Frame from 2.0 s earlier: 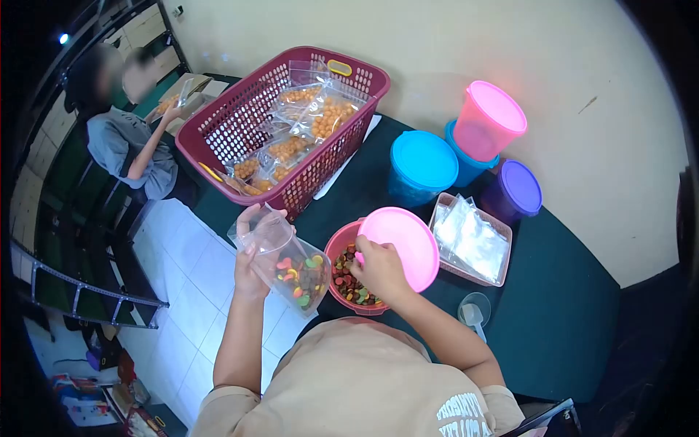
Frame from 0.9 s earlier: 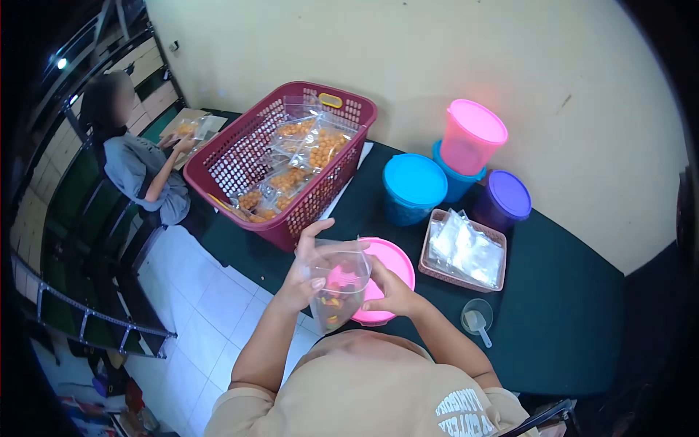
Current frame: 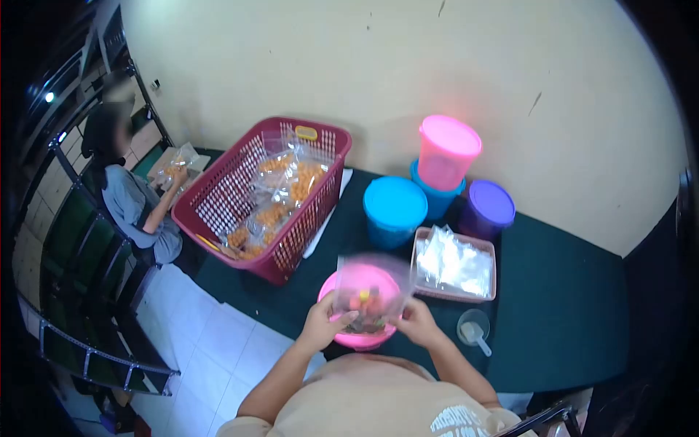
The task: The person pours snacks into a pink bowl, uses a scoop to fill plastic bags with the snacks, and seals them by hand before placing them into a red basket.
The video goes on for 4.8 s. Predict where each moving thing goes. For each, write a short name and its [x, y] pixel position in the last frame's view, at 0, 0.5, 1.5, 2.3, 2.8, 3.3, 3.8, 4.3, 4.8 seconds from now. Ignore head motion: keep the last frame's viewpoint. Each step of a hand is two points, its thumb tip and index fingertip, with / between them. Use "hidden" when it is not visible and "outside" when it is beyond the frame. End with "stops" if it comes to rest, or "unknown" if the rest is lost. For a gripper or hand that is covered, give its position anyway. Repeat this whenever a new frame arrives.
clear zip bag of colorful snacks: [369, 297] [370, 320] [375, 330] [384, 330] [385, 333] [390, 335] [380, 320] [377, 315] [403, 284]
left hand: [356, 310]/[353, 293] [351, 312]/[354, 302] [370, 325]/[369, 318] [378, 329]/[379, 322] [375, 327]/[379, 322] [387, 337]/[385, 330] [369, 321]/[369, 319] [350, 309]/[346, 307] [386, 313]/[387, 288]
right hand: [384, 319]/[383, 302] [400, 313]/[397, 306] [394, 323]/[392, 318] [384, 325]/[382, 320] [385, 324]/[384, 320] [394, 324]/[395, 324] [405, 309]/[408, 310] [411, 312]/[414, 312] [382, 315]/[386, 304]

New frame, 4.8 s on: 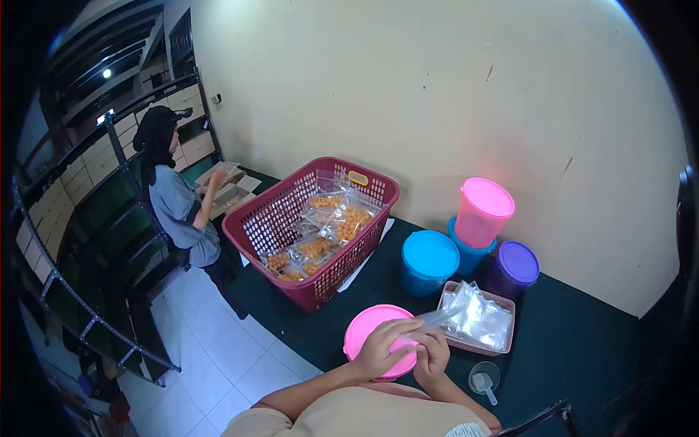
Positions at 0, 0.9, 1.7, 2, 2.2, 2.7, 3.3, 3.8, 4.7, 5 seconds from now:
clear zip bag of colorful snacks: [428, 326] [376, 330] [387, 276] [306, 241] [299, 238] [283, 251] [287, 256] stops
clear zip bag: hidden hidden hidden hidden hidden hidden hidden [475, 312] [363, 286] [361, 292]
left hand: [412, 345]/[417, 324] [349, 307]/[356, 311] [300, 272]/[313, 271] [273, 234]/[280, 228] [267, 226]/[271, 219] [269, 228]/[268, 213] [266, 227]/[267, 221] [266, 275]/[269, 271] [337, 296]/[344, 281] [326, 297]/[328, 284]
right hand: [408, 347]/[414, 337] [421, 336]/[431, 328] [375, 287]/[375, 280] [291, 243]/[299, 238] [288, 231]/[306, 226] [299, 286]/[307, 276] [441, 313]/[446, 308] [455, 330]/[468, 323] [409, 327]/[423, 299] [391, 341]/[384, 340]

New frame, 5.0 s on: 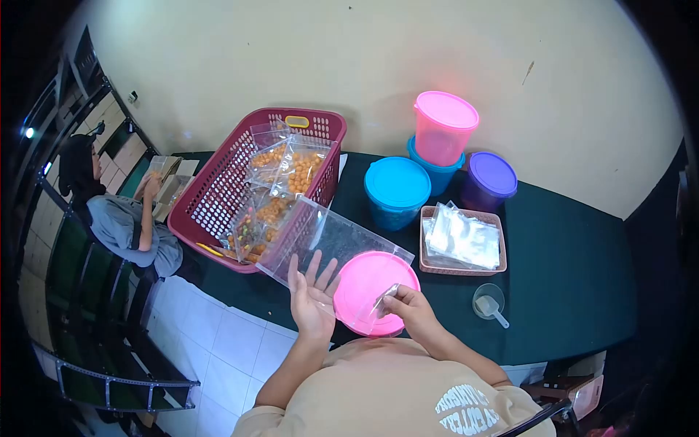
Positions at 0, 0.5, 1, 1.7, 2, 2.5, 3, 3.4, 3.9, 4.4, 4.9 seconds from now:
clear zip bag: [333, 253] [366, 273] [372, 282] [375, 283] [374, 282] [369, 271] [369, 278] [364, 286] [354, 298] [344, 308] [277, 306]
left hand: [296, 273]/[294, 255] [375, 319]/[371, 310] [373, 320]/[374, 307] [378, 319]/[382, 309] [378, 319]/[381, 309] [369, 314]/[371, 308] [367, 324]/[361, 324] [340, 319]/[334, 318] [372, 350]/[373, 301] [361, 337]/[364, 297] [302, 331]/[250, 281]
right hand: [385, 300]/[377, 300] [373, 320]/[377, 317] [371, 337]/[372, 331] [379, 330]/[384, 326] [381, 328]/[385, 325] [384, 317]/[389, 311] [379, 322]/[386, 319] [398, 302]/[399, 293] [381, 302]/[373, 291] [387, 299]/[379, 294] [392, 335]/[390, 329]

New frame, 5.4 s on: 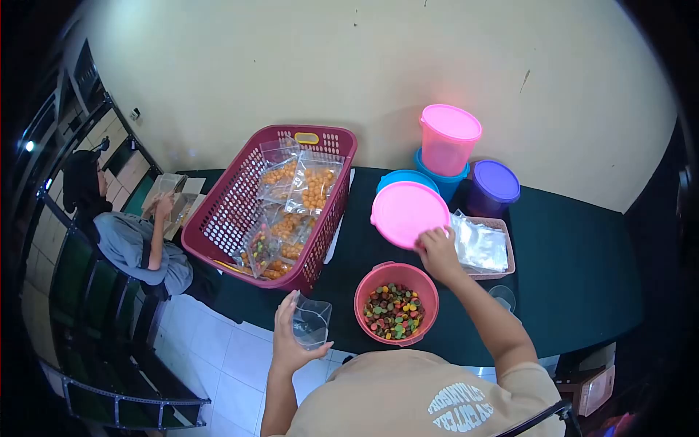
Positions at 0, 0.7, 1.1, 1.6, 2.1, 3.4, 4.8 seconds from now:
clear zip bag: [311, 322] [330, 326] [335, 309] [338, 318] [344, 311] [362, 296] [369, 274]
round pink lid: [411, 215] [406, 196] stops
small translucent scoop: [502, 310] [502, 310] [497, 311] [502, 301] [427, 293] [405, 309] [375, 266]
left hand: [331, 345]/[294, 302] [341, 345]/[320, 300] [345, 324]/[339, 277] [330, 309]/[344, 279] [338, 307]/[350, 278] [364, 298]/[370, 265] [375, 310]/[377, 255]
right hand: [417, 249]/[419, 245] [505, 293]/[519, 287] [495, 317]/[504, 319] [502, 310]/[508, 305] [448, 299]/[442, 294] [430, 304]/[430, 303] [406, 281]/[403, 269]

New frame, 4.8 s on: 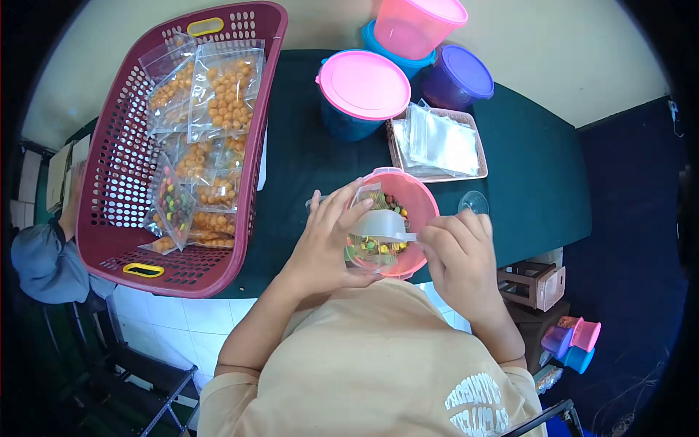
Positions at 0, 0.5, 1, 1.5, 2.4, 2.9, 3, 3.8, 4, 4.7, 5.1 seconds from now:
clear zip bag: [360, 229] [336, 227] [337, 226] [342, 228] [343, 230] [324, 236] [326, 237] [325, 238] [336, 241] [343, 241] [343, 241]
small translucent scoop: [382, 227] [401, 204] [388, 214] hidden hidden [374, 222] [373, 222] [402, 235] [390, 245] stops
left hand: [376, 276]/[375, 202] [352, 262]/[339, 194] [344, 261]/[331, 191] [347, 261]/[338, 195] [351, 260]/[344, 196] [337, 265]/[320, 198] [339, 268]/[324, 201] [336, 277]/[325, 202] [345, 283]/[346, 210] [350, 283]/[355, 212] [352, 281]/[355, 211]
right hand: [433, 244]/[432, 230] [416, 212]/[413, 202] [397, 233]/[401, 227] [374, 236]/[372, 229] [362, 233]/[363, 237] [388, 229]/[381, 238] [392, 228]/[384, 234] [427, 230]/[428, 237] [418, 238]/[425, 237] [410, 243]/[421, 230] [410, 240]/[422, 228]

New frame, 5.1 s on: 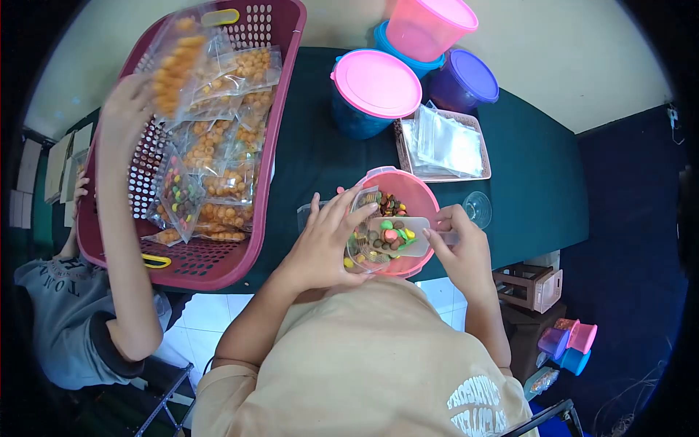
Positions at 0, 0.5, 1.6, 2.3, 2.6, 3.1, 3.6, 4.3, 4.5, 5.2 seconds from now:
clear zip bag: [360, 234] [362, 228] [372, 222] [370, 224] [374, 232] [351, 231] [309, 228] hidden hidden [317, 225]
small translucent scoop: [404, 237] [403, 226] [404, 211] [392, 232] [383, 247] [393, 225] [395, 144] [377, 155] [368, 155] [432, 185]
left hand: [366, 275]/[374, 204] [370, 267]/[375, 195] [383, 259]/[375, 171] [384, 258]/[387, 198] [385, 264]/[393, 203] [364, 257]/[359, 192] [329, 258]/[301, 211] [296, 266]/[316, 246] [317, 270]/[308, 238] [345, 257]/[306, 209]
right hand: [426, 234]/[437, 223] [429, 225]/[438, 209] [433, 202]/[445, 184] [405, 227]/[406, 225] [396, 249]/[402, 236] [429, 244]/[445, 234] [344, 172]/[347, 167] [345, 185]/[341, 181] [341, 185]/[338, 183] [342, 224]/[347, 212]

